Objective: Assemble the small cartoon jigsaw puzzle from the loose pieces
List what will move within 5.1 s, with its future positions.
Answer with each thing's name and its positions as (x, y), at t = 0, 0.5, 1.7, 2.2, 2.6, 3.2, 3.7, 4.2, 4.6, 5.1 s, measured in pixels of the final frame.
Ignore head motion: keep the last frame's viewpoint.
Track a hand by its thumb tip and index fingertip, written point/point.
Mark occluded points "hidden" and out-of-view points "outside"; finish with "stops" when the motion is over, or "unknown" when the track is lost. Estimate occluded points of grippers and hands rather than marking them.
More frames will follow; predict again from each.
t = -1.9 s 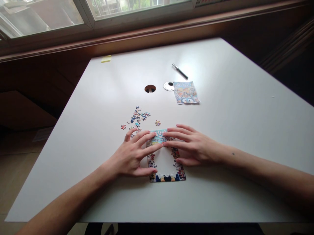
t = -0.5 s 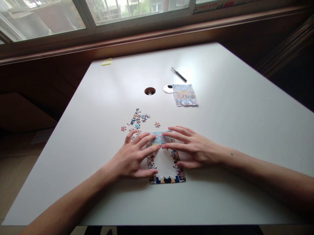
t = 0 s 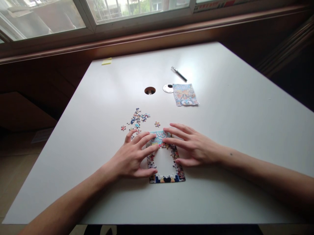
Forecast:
left hand: (155, 170)/(160, 147) (155, 170)/(160, 147) (156, 169)/(160, 141) (156, 171)/(159, 142) (155, 173)/(156, 145) (153, 166)/(154, 148) (155, 172)/(155, 147) (152, 170)/(153, 142) (153, 175)/(153, 142) (130, 134)/(129, 130)
right hand: (177, 160)/(164, 140) (177, 162)/(163, 143) (177, 160)/(163, 141) (178, 159)/(166, 140) (178, 160)/(169, 145) (179, 159)/(171, 144) (178, 158)/(171, 143) (178, 160)/(171, 143) (178, 162)/(171, 143) (179, 146)/(178, 138)

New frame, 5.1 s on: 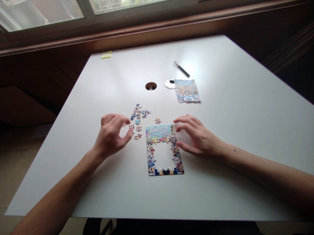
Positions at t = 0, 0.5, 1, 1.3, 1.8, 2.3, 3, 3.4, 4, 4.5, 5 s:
left hand: (130, 130)/(129, 126) (119, 128)/(118, 130) stops
right hand: (179, 143)/(178, 134) (184, 132)/(192, 137) stops

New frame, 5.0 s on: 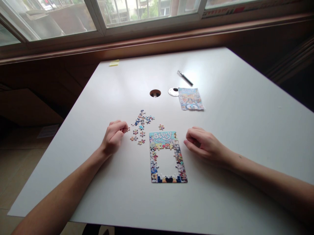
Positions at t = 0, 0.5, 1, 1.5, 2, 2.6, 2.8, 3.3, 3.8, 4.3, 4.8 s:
left hand: (123, 133)/(121, 136) (123, 134)/(121, 136) (123, 133)/(121, 135) (123, 133)/(121, 135) (123, 134)/(121, 136) (123, 134)/(123, 136) (123, 134)/(123, 136) (124, 129)/(124, 131) (125, 127)/(125, 128) (124, 128)/(124, 130) (126, 129)/(126, 130)
right hand: (187, 141)/(196, 145) (186, 141)/(196, 145) (186, 141)/(196, 145) (186, 141)/(196, 145) (187, 141)/(196, 145) (186, 141)/(195, 146) (187, 141)/(196, 145) (185, 142)/(195, 145) (186, 141)/(195, 145) (186, 141)/(195, 146) (165, 128)/(163, 127)

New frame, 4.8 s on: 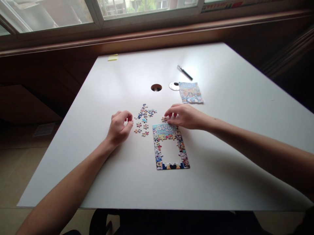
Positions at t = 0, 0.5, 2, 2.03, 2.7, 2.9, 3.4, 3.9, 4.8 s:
orange jigsaw piece: (164, 119) (163, 121) hidden hidden hidden hidden (169, 115) stops
multicoloured jigsaw piece: (145, 134) (145, 134) (148, 137) (147, 138) (144, 137) (144, 137) (144, 137) (145, 138) (158, 140)
left hand: (130, 122)/(130, 123) (130, 122)/(131, 123) (145, 136)/(147, 137) (145, 136)/(148, 137) (141, 138)/(141, 139) (140, 138)/(141, 139) (142, 138)/(142, 140) (141, 136)/(142, 139) (156, 142)/(157, 141)
right hand: (168, 120)/(166, 119) (166, 121)/(165, 121) (167, 122)/(166, 123) (166, 123)/(165, 124) (164, 130)/(163, 132) (166, 131)/(165, 132) (168, 132)/(169, 133) (180, 130)/(181, 131) (164, 140)/(165, 143)

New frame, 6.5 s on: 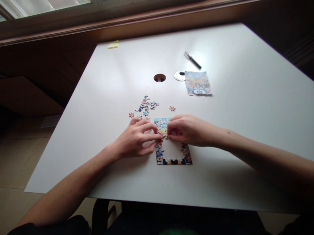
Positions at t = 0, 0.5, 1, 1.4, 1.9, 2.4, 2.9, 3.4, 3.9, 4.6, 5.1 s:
pink-red jigsaw piece: (131, 115) (131, 115) (131, 115) (131, 115) (131, 115) (131, 115) (132, 113) (138, 113) (145, 120) (159, 126) (164, 130)
left hand: (155, 142)/(163, 139) (156, 143)/(163, 139) (157, 144)/(163, 139) (159, 144)/(164, 139) (160, 148)/(163, 134) (161, 150)/(163, 135) (131, 115)/(133, 114) (139, 115)/(139, 112) (146, 123)/(147, 117) (156, 131)/(157, 125) (157, 135)/(158, 130)
right hand: (171, 136)/(173, 138) (172, 134)/(176, 140) (174, 137)/(174, 143) (180, 139)/(180, 146) (170, 131)/(167, 131) (175, 109)/(170, 111) (175, 108)/(169, 106) (175, 110)/(172, 108) (173, 110)/(170, 109) (164, 129)/(163, 126) (169, 129)/(163, 129)

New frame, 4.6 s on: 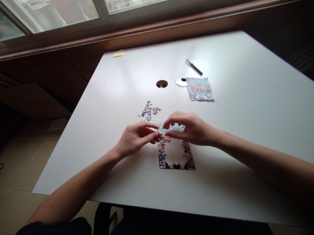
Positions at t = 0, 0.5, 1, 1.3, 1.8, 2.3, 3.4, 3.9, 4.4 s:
orange jigsaw piece: (175, 114) (176, 114) (176, 114) (176, 114) (176, 114) (176, 114) (176, 114) (172, 131) (172, 135)
pink-red jigsaw piece: (161, 131) (166, 135) (170, 139) (171, 140) (175, 133) hidden (133, 112) (134, 115) (135, 115)
left hand: (158, 136)/(159, 130) (160, 140)/(161, 135) (158, 143)/(164, 142) (159, 145)/(163, 144) (159, 145)/(164, 143) (159, 145)/(163, 144) (132, 115)/(134, 110) (135, 117)/(135, 111) (159, 151)/(169, 141)
right hand: (166, 134)/(166, 131) (172, 134)/(166, 134) (177, 139)/(172, 141) (176, 141)/(173, 142) (178, 134)/(176, 134) (176, 140)/(177, 140) (177, 115)/(177, 113) (176, 129)/(173, 130) (177, 133)/(175, 134)

